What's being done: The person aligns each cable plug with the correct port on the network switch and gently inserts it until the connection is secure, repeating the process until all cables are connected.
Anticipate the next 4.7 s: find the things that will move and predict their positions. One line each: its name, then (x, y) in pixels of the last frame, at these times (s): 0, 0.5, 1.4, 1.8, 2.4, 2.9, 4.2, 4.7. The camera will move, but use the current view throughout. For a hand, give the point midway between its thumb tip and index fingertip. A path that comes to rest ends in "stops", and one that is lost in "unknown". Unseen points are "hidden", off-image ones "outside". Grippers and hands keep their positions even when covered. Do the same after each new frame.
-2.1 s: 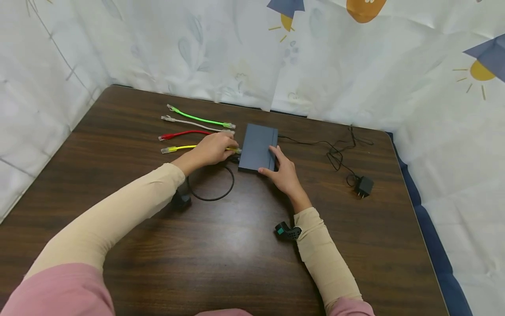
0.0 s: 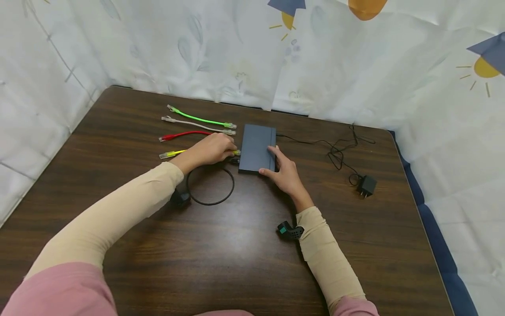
yellow ethernet cable: (182, 152) (177, 154) (237, 153) stops
left hand: (226, 155) (225, 155) (221, 144) (220, 139) (218, 136) (217, 139) (222, 142) (225, 143)

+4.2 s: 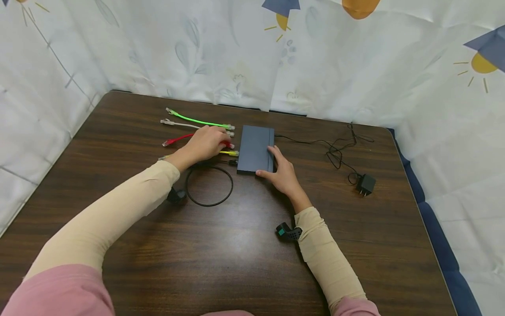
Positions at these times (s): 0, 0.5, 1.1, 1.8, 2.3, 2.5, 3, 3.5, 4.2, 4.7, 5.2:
red ethernet cable: (189, 135) (190, 139) (183, 151) (181, 153) (181, 152) (182, 151) (182, 152) (189, 146) (184, 152) (233, 144) (234, 145)

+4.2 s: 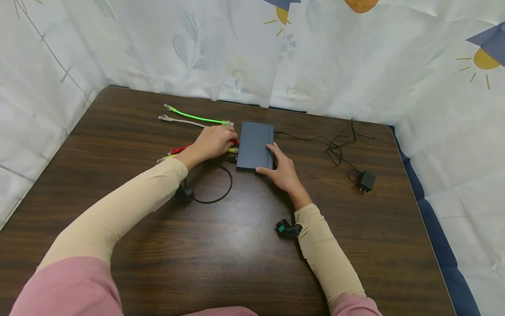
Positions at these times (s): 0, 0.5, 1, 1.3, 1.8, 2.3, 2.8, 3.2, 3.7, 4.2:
red ethernet cable: (182, 148) (232, 141) (233, 141) (234, 141) (234, 141) (235, 141) (236, 142) (229, 140) stops
left hand: (227, 142) (225, 142) (224, 143) (225, 143) (227, 143) (227, 144) (226, 143) (224, 139) (219, 132) (219, 129)
right hand: (254, 156) (254, 155) (256, 151) (255, 151) (253, 153) (254, 153) (256, 151) (259, 148) (259, 144) (259, 141)

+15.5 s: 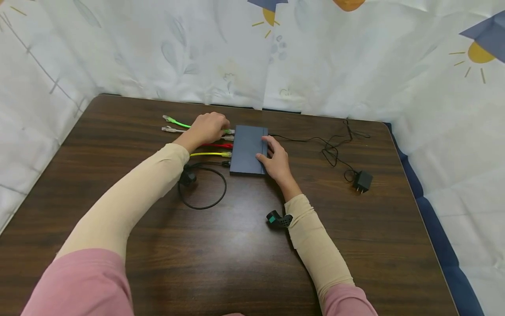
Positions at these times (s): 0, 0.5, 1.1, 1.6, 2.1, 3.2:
left hand: (218, 131) (218, 129) (218, 132) (218, 133) (220, 133) (208, 135)

